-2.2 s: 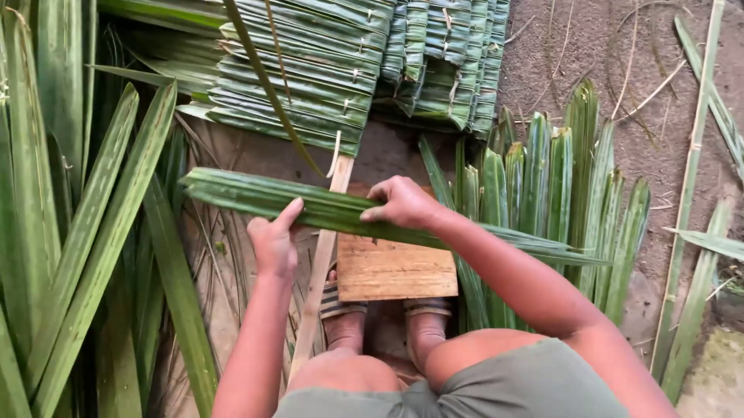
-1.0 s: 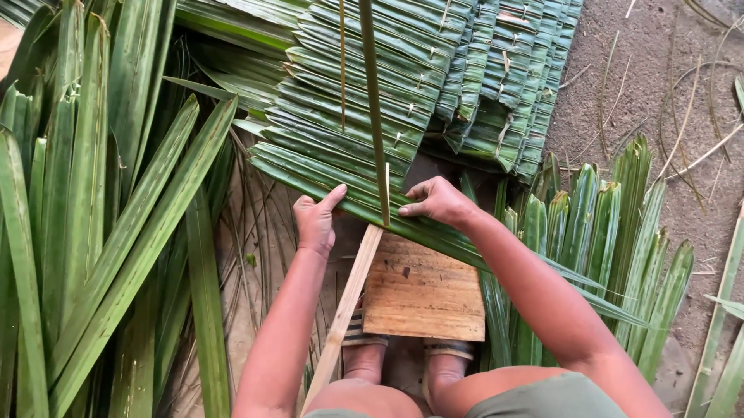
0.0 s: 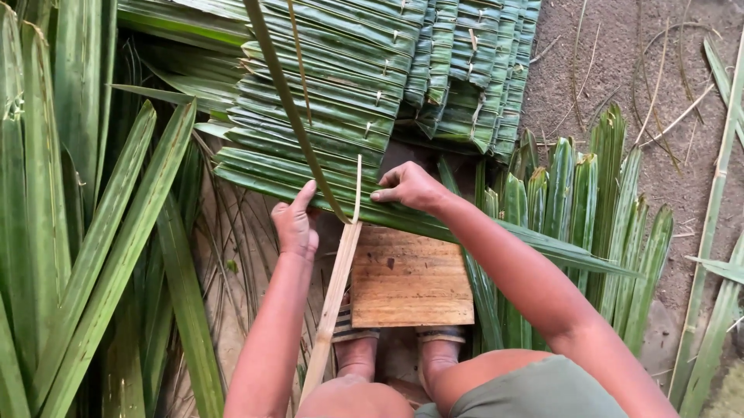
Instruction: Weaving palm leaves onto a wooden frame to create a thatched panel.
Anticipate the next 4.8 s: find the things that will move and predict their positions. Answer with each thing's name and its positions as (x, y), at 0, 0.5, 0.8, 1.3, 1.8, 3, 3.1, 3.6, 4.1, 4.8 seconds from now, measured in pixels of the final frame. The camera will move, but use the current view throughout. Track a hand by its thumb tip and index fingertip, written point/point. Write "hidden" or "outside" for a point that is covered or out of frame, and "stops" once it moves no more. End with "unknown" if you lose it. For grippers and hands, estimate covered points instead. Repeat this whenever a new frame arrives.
long green palm leaves (stacked pair): (366, 207) (370, 208) (369, 207) (368, 207) (371, 210) (360, 208) (358, 206) (339, 201) (278, 179) (288, 177)
left hand: (309, 187)/(301, 193) (348, 185)/(337, 189) (348, 180)/(339, 186) (348, 186)/(335, 186) (349, 189)/(335, 187) (347, 195)/(338, 196) (347, 193)/(338, 196) (351, 201)/(340, 201) (209, 151)/(164, 150) (354, 175)/(341, 181)
right hand: (374, 200)/(377, 196) (376, 201)/(380, 197) (378, 202)/(379, 196) (376, 204)/(380, 199) (377, 205)/(382, 200) (365, 209)/(384, 208) (368, 199)/(379, 205) (357, 198)/(366, 195) (365, 196)/(372, 194) (365, 185)/(374, 186)

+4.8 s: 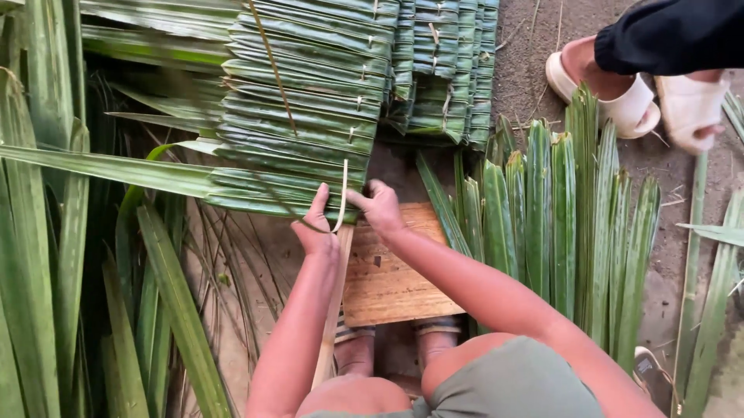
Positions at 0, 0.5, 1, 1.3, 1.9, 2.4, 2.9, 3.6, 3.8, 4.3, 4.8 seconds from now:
left hand: (329, 182)/(319, 190) (333, 181)/(313, 193) (327, 182)/(318, 194) (324, 183)/(317, 197) (330, 169)/(322, 191) (326, 164)/(319, 181) (323, 170)/(315, 191) (325, 172)/(316, 188) (325, 161)/(318, 180) (325, 169)/(317, 186) (318, 175)/(310, 192)
right hand: (343, 190)/(353, 189) (359, 185)/(367, 181) (367, 184)/(376, 183) (353, 214)/(356, 225) (353, 209)/(359, 226) (355, 206)/(360, 224) (353, 205)/(357, 222) (356, 187)/(348, 181) (358, 188)/(348, 186) (349, 189)/(339, 188) (354, 201)/(353, 206)

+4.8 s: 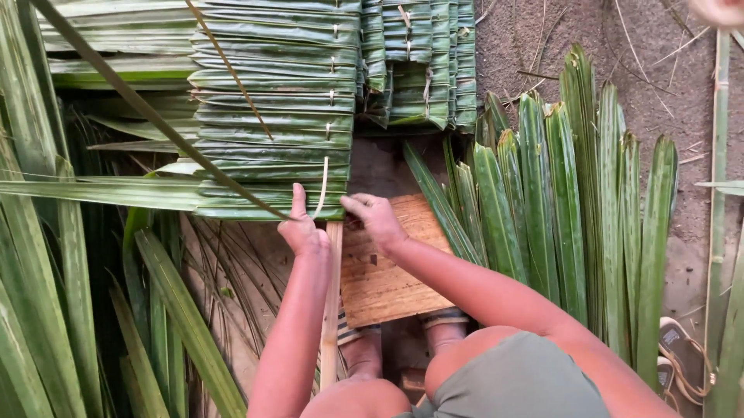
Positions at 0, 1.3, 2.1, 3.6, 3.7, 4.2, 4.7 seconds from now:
left hand: (299, 179)/(297, 196) (288, 176)/(286, 198) (296, 169)/(301, 197) (311, 174)/(310, 194) (310, 174)/(311, 194) (312, 179)/(312, 197) (317, 175)/(314, 193)
right hand: (340, 200)/(341, 204) (349, 190)/(338, 182) (340, 193)/(339, 200) (335, 215)/(341, 177) stops

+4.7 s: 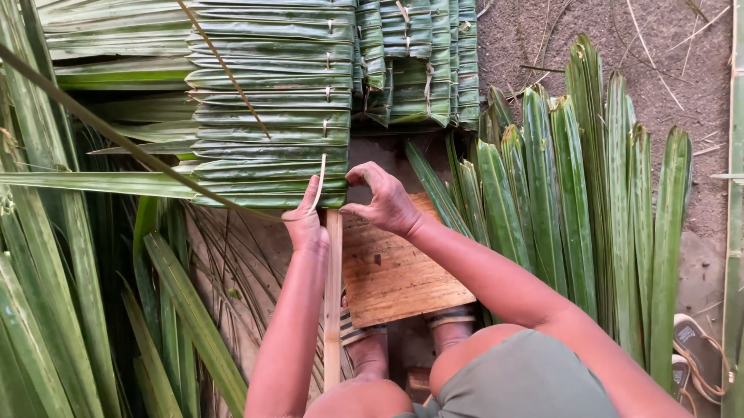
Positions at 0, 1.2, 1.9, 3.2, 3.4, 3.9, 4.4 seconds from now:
long thin stitching strip: (70, 104) (70, 104) (70, 104) (70, 104) (150, 166) (261, 249) (51, 330)
left hand: (322, 172)/(319, 191) (324, 169)/(317, 192) (320, 171)/(316, 190) (312, 175)/(306, 186) (314, 178)/(306, 189) (307, 176)/(301, 185) (313, 175)/(308, 188)
right hand: (339, 209)/(347, 178) (346, 190)/(351, 172) (346, 177)/(348, 170) (318, 181)/(343, 184) (320, 137)/(326, 120) (257, 133)/(262, 126) (327, 173)/(327, 170)

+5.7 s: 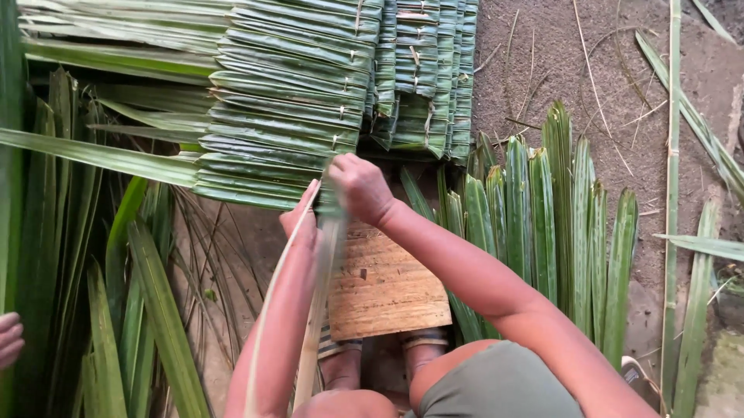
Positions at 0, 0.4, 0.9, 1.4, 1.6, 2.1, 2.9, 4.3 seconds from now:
long green palm leaves (stacked pair): (244, 187) (240, 188) (245, 184) (251, 180) (249, 181) (249, 184) (253, 198) (261, 195)
long thin stitching strip: (323, 250) (209, 183) (166, 227) (309, 308) (271, 297) (295, 304) (376, 280) (204, 266)
left hand: (313, 183)/(308, 197) (316, 167)/(303, 189) (319, 169)/(299, 191) (323, 162)/(306, 188) (327, 169)/(305, 194) (326, 166)/(311, 186) (328, 175)/(309, 202) (320, 194)/(319, 200)
right hand: (324, 176)/(331, 178) (334, 188)/(333, 181) (349, 199)/(359, 203) (341, 184)/(333, 187) (335, 182)/(330, 188) (332, 185)/(334, 192) (360, 199)/(360, 194) (259, 101)/(228, 96)

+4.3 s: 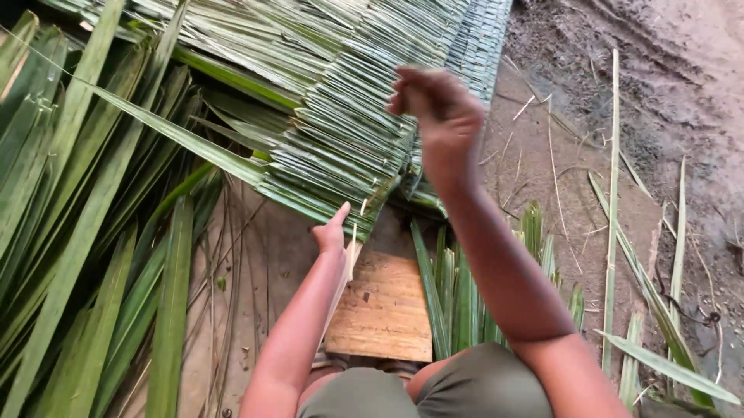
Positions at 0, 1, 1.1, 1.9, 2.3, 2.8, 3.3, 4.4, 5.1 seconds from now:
long green palm leaves (stacked pair): (291, 194) (281, 206) (282, 210) (298, 183) (310, 178) (313, 182) (302, 185) (339, 183) (339, 183)
long thin stitching strip: (401, 157) (322, 233) (313, 246) (340, 217) (330, 271) (305, 249) (331, 198) (309, 267) (309, 267)
narrow dark green palm leaf: (431, 296) (431, 296) (431, 296) (431, 296) (431, 296) (431, 296) (431, 296) (436, 322) (482, 396)
left hand: (344, 207)/(338, 214) (328, 222)/(321, 224) (330, 224)/(324, 227) (331, 209)/(330, 202) (349, 195)/(341, 203) (352, 199)/(342, 215) (349, 200)/(334, 214) (328, 265)/(332, 256) (395, 319)/(391, 313)
right hand: (409, 90)/(398, 79) (318, 207)/(320, 201) (316, 215)/(318, 207) (362, 217)/(364, 215) (378, 279)/(357, 270) (363, 239)/(359, 233) (375, 212)/(371, 238) (451, 299)/(459, 283) (475, 359)/(475, 341)

